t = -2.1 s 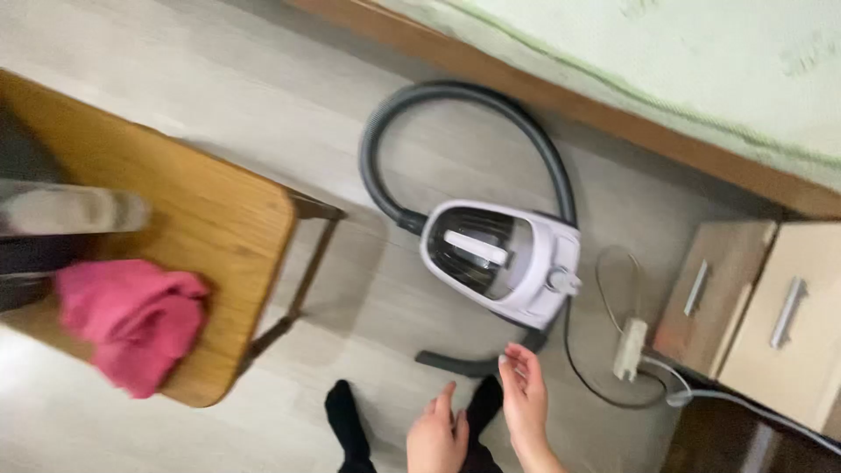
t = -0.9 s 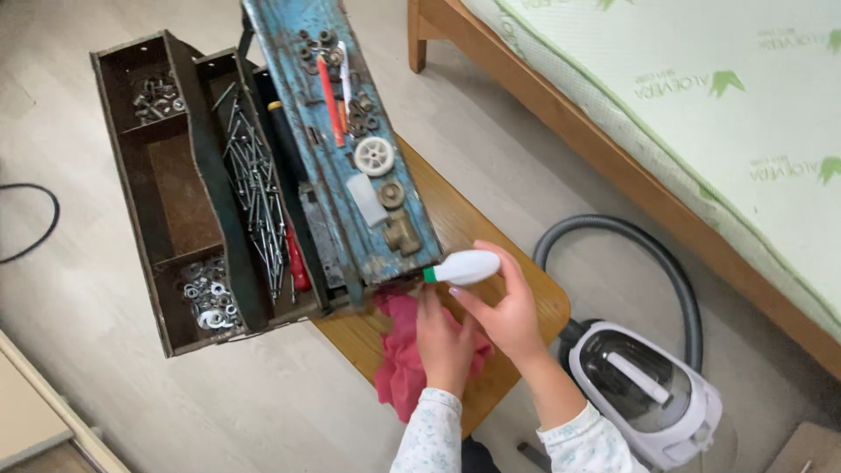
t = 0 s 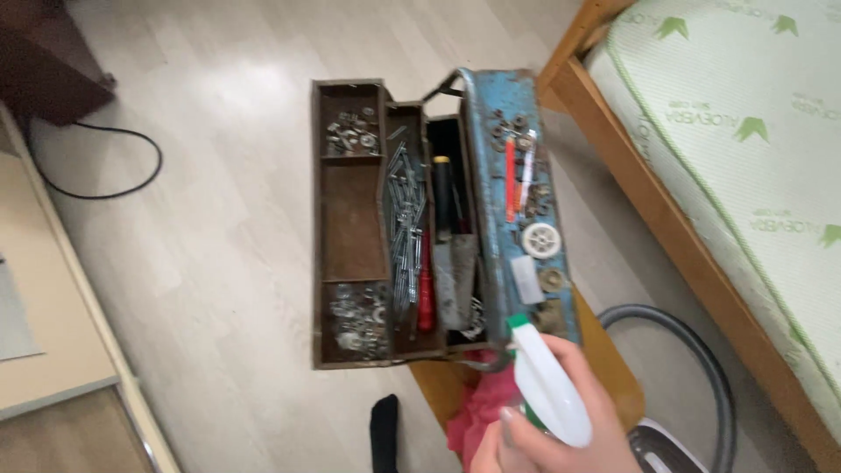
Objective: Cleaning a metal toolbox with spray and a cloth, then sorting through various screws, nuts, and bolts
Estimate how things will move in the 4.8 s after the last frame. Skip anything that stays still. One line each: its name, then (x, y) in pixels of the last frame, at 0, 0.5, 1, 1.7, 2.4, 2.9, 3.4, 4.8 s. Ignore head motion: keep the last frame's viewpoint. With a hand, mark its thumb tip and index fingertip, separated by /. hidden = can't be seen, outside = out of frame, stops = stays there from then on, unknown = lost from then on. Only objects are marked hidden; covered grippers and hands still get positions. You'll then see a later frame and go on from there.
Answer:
clear spray bottle with white and green trigger: (541, 410) (399, 365) (393, 366) (380, 375) (551, 464) (658, 405) (635, 394) (471, 267)
pink cloth: (484, 414) (484, 414) (484, 414) (484, 414) (484, 414) (506, 409) (515, 427) (416, 234)
left hand: (435, 386)/(441, 383) (420, 412)/(404, 427) (410, 414)/(393, 424) (404, 437)/(408, 394) outside/(508, 438) (514, 438)/(505, 377) (498, 448)/(495, 439) (345, 257)/(331, 240)
right hand: (508, 412)/(524, 341) (364, 332)/(368, 322) (368, 336)/(372, 332) (366, 348)/(371, 339) (529, 461)/(542, 434) (642, 404)/(655, 400) (617, 397)/(638, 387) (366, 232)/(357, 198)

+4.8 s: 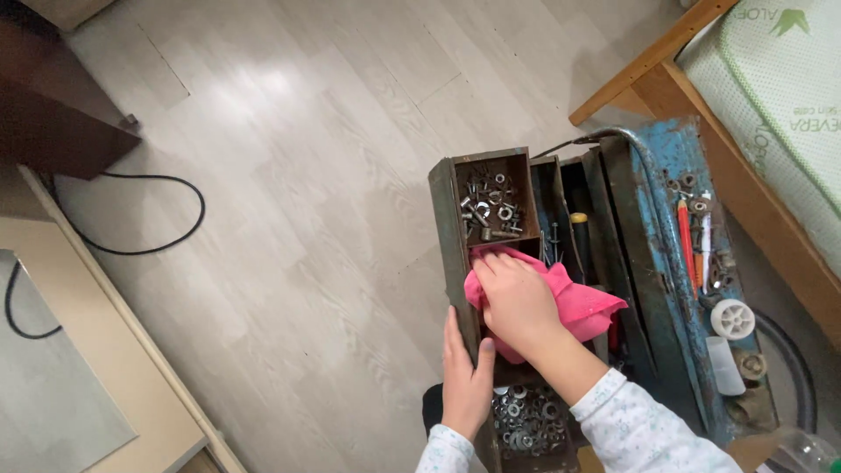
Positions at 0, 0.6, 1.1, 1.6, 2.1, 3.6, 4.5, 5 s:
pink cloth: (552, 300) (559, 319) (552, 304) (562, 275) (551, 259) (534, 257) (536, 294) (539, 291)
left hand: (487, 339)/(452, 310) (447, 325)/(439, 308) (483, 336)/(441, 309) (482, 337)/(444, 311) (486, 337)/(443, 312) (486, 333)/(444, 309) stops
right hand: (492, 300)/(476, 263) (517, 360)/(491, 348) (510, 359)/(513, 359) (513, 325)/(486, 290) (488, 281)/(485, 274) (502, 301)/(479, 256) (513, 364)/(512, 366) (512, 363)/(520, 360)

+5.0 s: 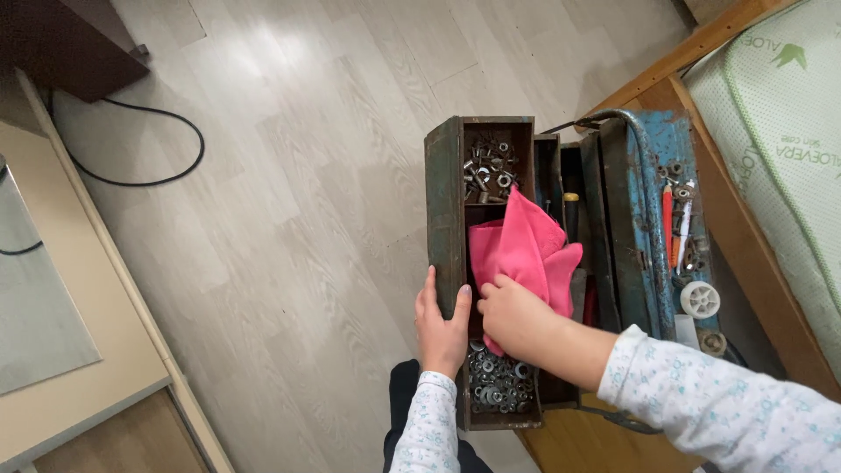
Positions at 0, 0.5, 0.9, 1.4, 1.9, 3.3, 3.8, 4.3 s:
pink cloth: (523, 263) (531, 236) (532, 236) (531, 261) (525, 280) (517, 265) (524, 264) (524, 231)
right hand: (487, 329)/(496, 328) (486, 257)/(471, 238) (488, 245)/(487, 233) (495, 286)/(498, 268) (493, 321)/(490, 305) (481, 337)/(486, 330) (482, 326)/(484, 318) (481, 255)/(467, 238)

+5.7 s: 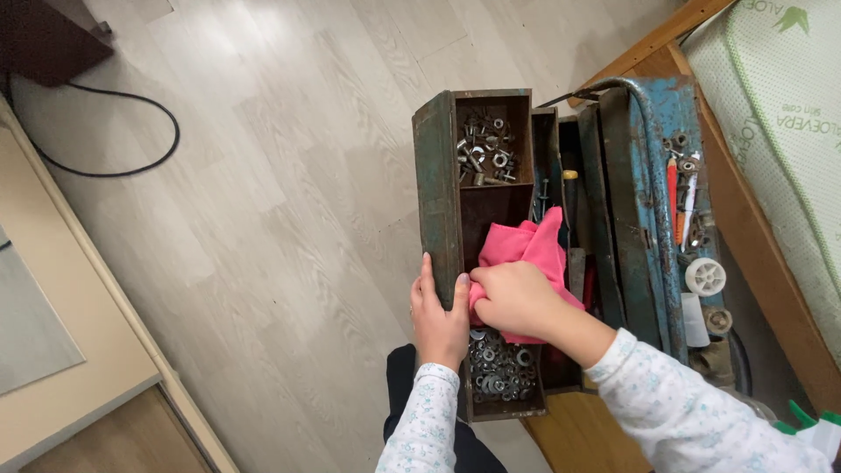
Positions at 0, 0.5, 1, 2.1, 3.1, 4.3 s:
pink cloth: (526, 263) (520, 232) (524, 241) (523, 251) outside (613, 428)
left hand: (465, 277)/(425, 255) (462, 277)/(423, 256) (463, 277)/(426, 255) (469, 278)/(422, 254) outside/(607, 404) (692, 371)/(694, 348)
right hand: (479, 297)/(486, 295) (481, 245)/(463, 211) (486, 279)/(477, 271) (489, 321)/(492, 315) outside/(614, 472) (691, 398)/(712, 381)

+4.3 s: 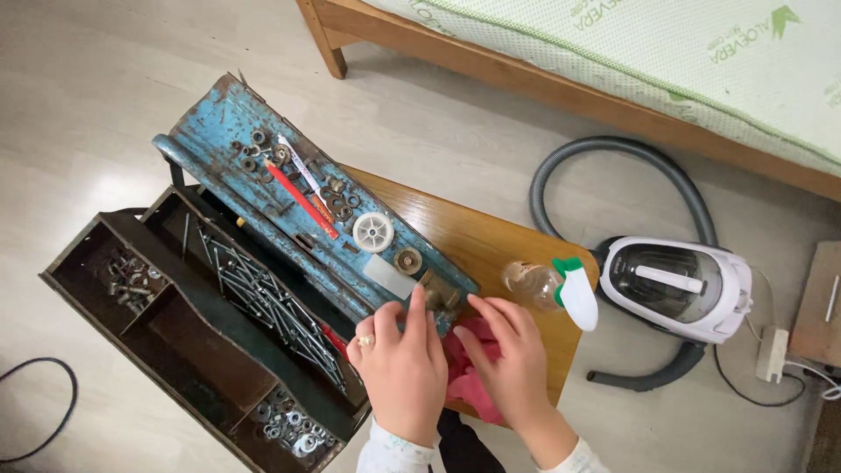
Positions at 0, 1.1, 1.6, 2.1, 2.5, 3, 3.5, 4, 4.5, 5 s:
brass T-shaped pipe fitting: (440, 293) (412, 328) (210, 383) (185, 338) (186, 325) (189, 325) (177, 326) (161, 326) stops
left hand: (429, 314)/(420, 291) (398, 371)/(385, 331) (237, 429)/(209, 387) (229, 381)/(206, 348) (226, 361)/(196, 342) (228, 351)/(200, 338) (217, 355)/(189, 340) (240, 382)/(229, 343) (387, 298)/(376, 266) (391, 296)/(385, 271)
right hand: (461, 328)/(471, 298) (445, 336)/(447, 311) (238, 384)/(228, 366) (200, 333)/(189, 322) (220, 313)/(209, 304) (223, 313)/(215, 307) (216, 316)/(207, 310) (226, 338)/(214, 330) (446, 313)/(447, 297) (435, 311)/(434, 303)

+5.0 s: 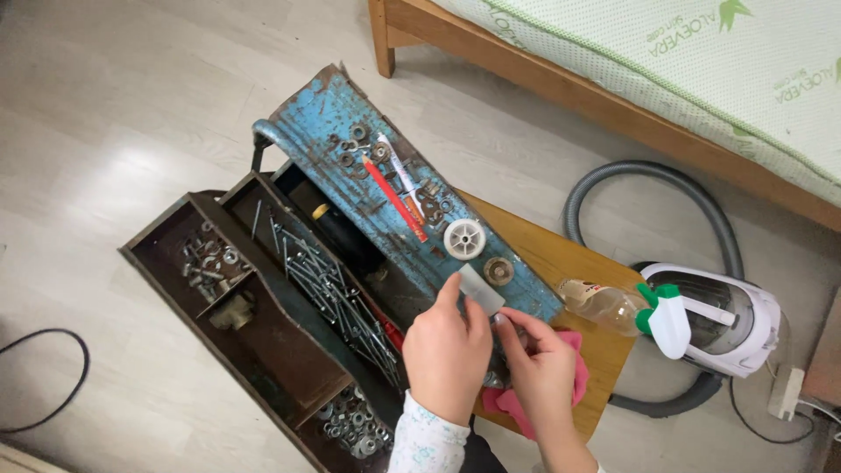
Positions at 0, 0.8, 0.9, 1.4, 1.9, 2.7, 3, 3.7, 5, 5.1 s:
translucent white plastic tube: (480, 289) (497, 293) (491, 300) (310, 338) (260, 332) (268, 323) (259, 325) stops
round brass valve fitting: (498, 271) (498, 271) (498, 271) (498, 271) (498, 271) (498, 271) (498, 271) (498, 271) (448, 303) (408, 313)
left hand: (469, 303)/(457, 277) (489, 312)/(472, 271) (480, 324)/(467, 278) (335, 398)/(300, 343) (306, 391)/(268, 346) (306, 352)/(273, 337) (296, 347)/(265, 339) (493, 363)/(482, 320) (509, 398)/(449, 319) (465, 404)/(416, 327)
right hand: (502, 322)/(499, 313) (530, 318)/(532, 311) (528, 322)/(534, 314) (360, 344)/(360, 334) (312, 327)/(312, 316) (317, 328)/(325, 306) (315, 331)/(321, 305) (507, 318)/(505, 302) (451, 320)/(463, 290) (416, 328)/(424, 297)

